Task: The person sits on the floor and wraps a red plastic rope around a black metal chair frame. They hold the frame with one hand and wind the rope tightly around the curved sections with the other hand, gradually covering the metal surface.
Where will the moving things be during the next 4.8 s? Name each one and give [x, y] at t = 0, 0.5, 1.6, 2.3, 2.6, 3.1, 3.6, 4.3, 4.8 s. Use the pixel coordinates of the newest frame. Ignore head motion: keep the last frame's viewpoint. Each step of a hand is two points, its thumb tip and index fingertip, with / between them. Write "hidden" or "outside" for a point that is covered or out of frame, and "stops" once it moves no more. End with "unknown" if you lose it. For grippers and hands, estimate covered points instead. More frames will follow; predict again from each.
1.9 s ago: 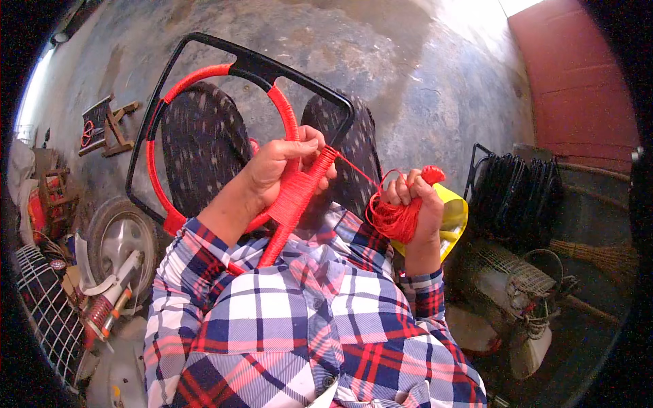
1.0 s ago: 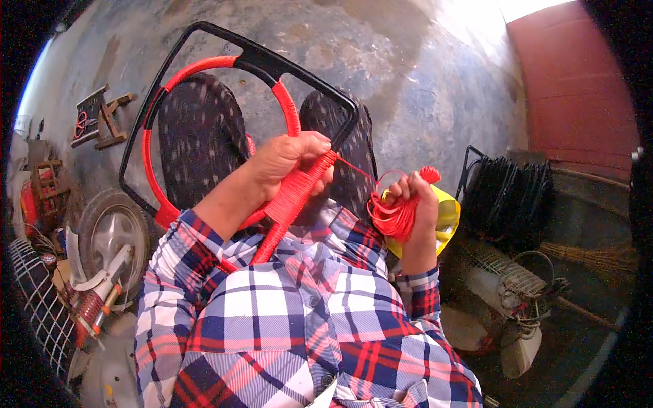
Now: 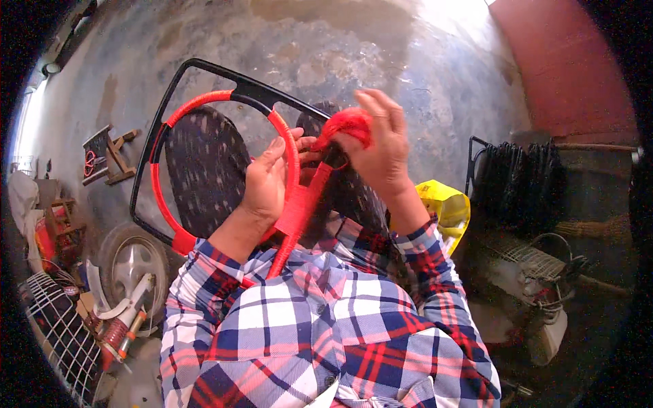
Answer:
bundle of red plastic rope: [345, 129] [314, 128] [388, 196] [493, 194] [385, 211] [331, 171] [325, 158] [450, 186] [375, 199]
left hand: [279, 138]/[306, 130] [287, 136]/[317, 134] [317, 167]/[320, 153] [298, 143]/[315, 146] [286, 139]/[314, 144] [289, 139]/[317, 140] [279, 140]/[304, 137] [308, 153]/[327, 159] [301, 152]/[324, 155]
right hand: [342, 133]/[357, 104] [345, 162]/[354, 147] [369, 193]/[373, 187] [513, 177]/[511, 178] [391, 215]/[373, 192] [342, 163]/[359, 112] [316, 151]/[320, 123] [485, 154]/[475, 141] [360, 186]/[366, 184]

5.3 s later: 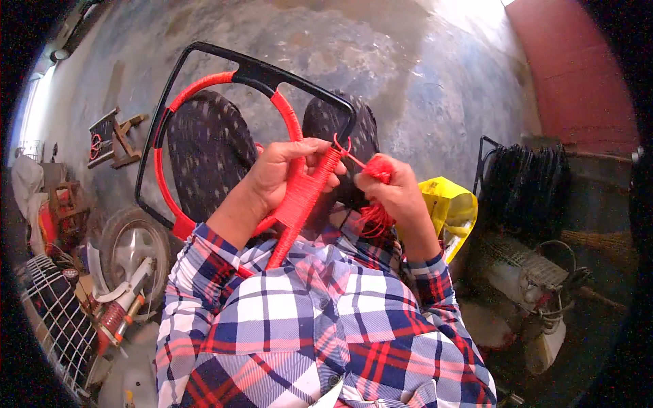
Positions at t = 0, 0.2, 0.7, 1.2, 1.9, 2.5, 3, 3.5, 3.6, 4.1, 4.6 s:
bundle of red plastic rope: [377, 194] [388, 205] [392, 208] [404, 187] [366, 124] [339, 102] [339, 111] [337, 116] [358, 125] [489, 190] [375, 181]
left hand: [311, 140]/[334, 144] [312, 138]/[334, 136] [308, 135]/[326, 138] [316, 131]/[335, 140] [310, 128]/[316, 113] [314, 128]/[337, 122] [317, 130]/[342, 126] [321, 133]/[342, 128] [322, 132]/[343, 129] [330, 139]/[346, 147] [309, 135]/[332, 134]
right hand: [358, 181]/[367, 182] [375, 183]/[387, 188] [384, 184]/[395, 190] [405, 161]/[407, 146] [341, 124]/[337, 118] [370, 145]/[374, 129] [368, 145]/[371, 132] [380, 137]/[376, 132] [398, 133]/[387, 128] [505, 143]/[492, 144] [359, 175]/[367, 163]

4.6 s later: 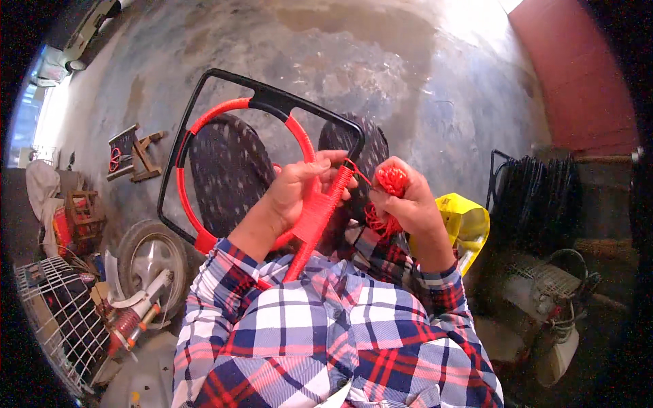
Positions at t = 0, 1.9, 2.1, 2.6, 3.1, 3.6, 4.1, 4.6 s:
black metal chair frame with red-wrapped ring: [253, 177] [330, 140] [321, 137] [322, 139] [322, 146] [331, 158] stops
bundle of red plastic rope: [387, 200] [441, 218] [439, 213] [439, 223] [442, 232] [449, 247] stops
left hand: [324, 158]/[346, 157] [189, 186]/[208, 172] [185, 209]/[201, 188] [114, 187]/[126, 173] [198, 205]/[198, 208] [262, 145]/[258, 142] [277, 141]/[272, 135] [277, 140]/[272, 132]
right hand: [371, 195]/[378, 183] [453, 194]/[456, 176] [452, 186]/[456, 166] [455, 201]/[452, 186] [463, 212]/[458, 208] [477, 223]/[476, 223] [484, 233]/[484, 238] [491, 232]/[482, 236]

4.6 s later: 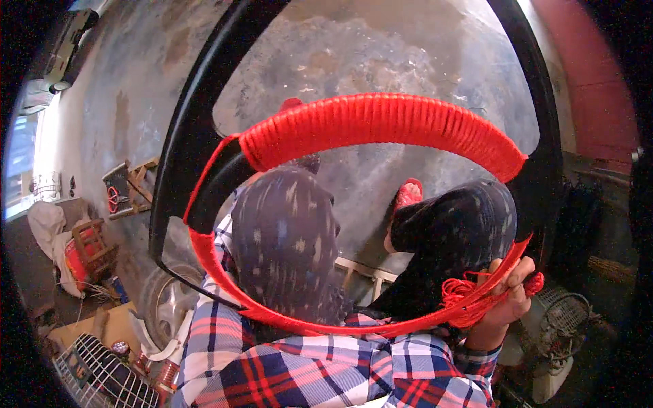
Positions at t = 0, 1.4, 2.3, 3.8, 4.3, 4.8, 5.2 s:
black metal chair frame with red-wrapped ring: [359, 200] [358, 192] [357, 194] [353, 192] [353, 190] [351, 190] [355, 185]
bundle of red plastic rope: [482, 299] [482, 296] [481, 295] [481, 297] [481, 297] [480, 290] [477, 286]
left hand: [286, 151]/[279, 141] [293, 145]/[284, 126] [294, 142]/[285, 121] [295, 136]/[284, 122] [292, 140]/[283, 126] [275, 162]/[268, 151] [261, 184]/[256, 175]
right hand: [522, 287]/[513, 282] [521, 283]/[513, 280] [518, 278]/[512, 276] [523, 282]/[513, 278] [520, 281]/[514, 279] [516, 274]/[511, 268] [508, 264]/[505, 257]

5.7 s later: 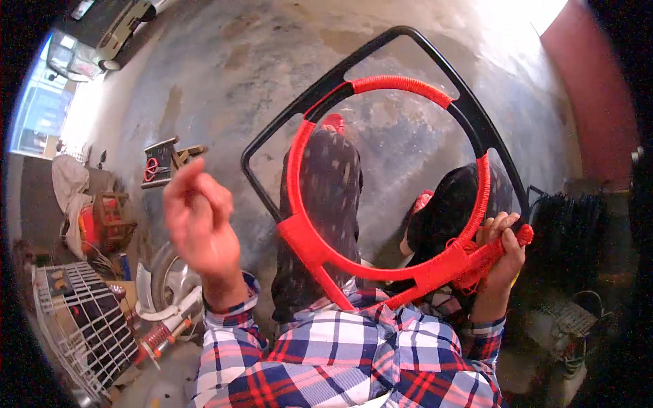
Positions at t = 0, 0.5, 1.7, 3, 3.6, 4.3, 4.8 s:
black metal chair frame with red-wrapped ring: [388, 175] [375, 167] [342, 190] [343, 197] [326, 205] [311, 210] [311, 207]
bundle of red plastic rope: [484, 258] [473, 246] [451, 227] [451, 227] [429, 225] [484, 244] [522, 221]
left hand: [198, 197]/[199, 155] outside [360, 252]/[357, 244] [360, 255]/[359, 247] [401, 195]/[411, 208] [377, 195]/[386, 200] [377, 192]/[392, 199]
right hand: [503, 232]/[504, 220] [488, 217]/[488, 205] [454, 200]/[452, 196] [450, 196]/[457, 204] [417, 198]/[425, 202] [503, 208]/[500, 213] [550, 217]/[546, 213]

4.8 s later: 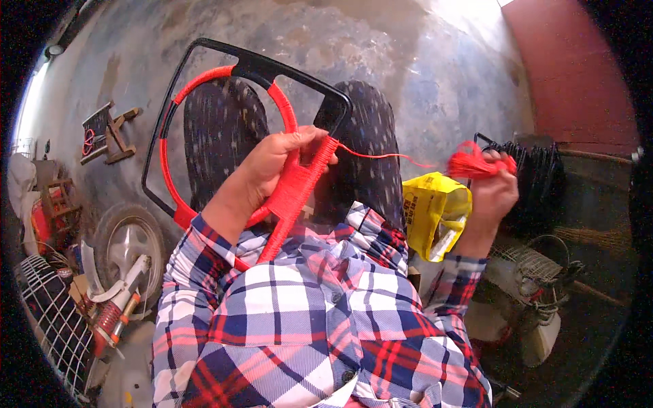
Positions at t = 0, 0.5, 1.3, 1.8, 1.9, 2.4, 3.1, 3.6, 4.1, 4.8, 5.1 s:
black metal chair frame with red-wrapped ring: [236, 149] [243, 149] [242, 149] [242, 148] [242, 148] [243, 150] [248, 152] [254, 154] [257, 154] [245, 152] [242, 152]
bundle of red plastic rope: [477, 165] [357, 146] [347, 122] [397, 185] [451, 200] [392, 174] [394, 178] [393, 184] [394, 187] [419, 188] [442, 197]
left hand: [309, 127]/[327, 135] [300, 115]/[331, 124] [285, 108]/[314, 107] [306, 125]/[324, 132] [308, 127]/[326, 133] [321, 139]/[336, 135] [313, 128]/[325, 122] [315, 130]/[330, 129] [320, 131]/[322, 142] [312, 128]/[323, 133] [311, 128]/[330, 132]
right hand: [510, 163]/[505, 159] [347, 160]/[363, 110] [335, 123]/[345, 95] [416, 181]/[416, 176] [470, 176]/[463, 168] [373, 171]/[370, 145] [415, 141]/[405, 155] [405, 145]/[402, 157] [390, 155]/[389, 159] [445, 149]/[429, 149] [465, 162]/[456, 167]

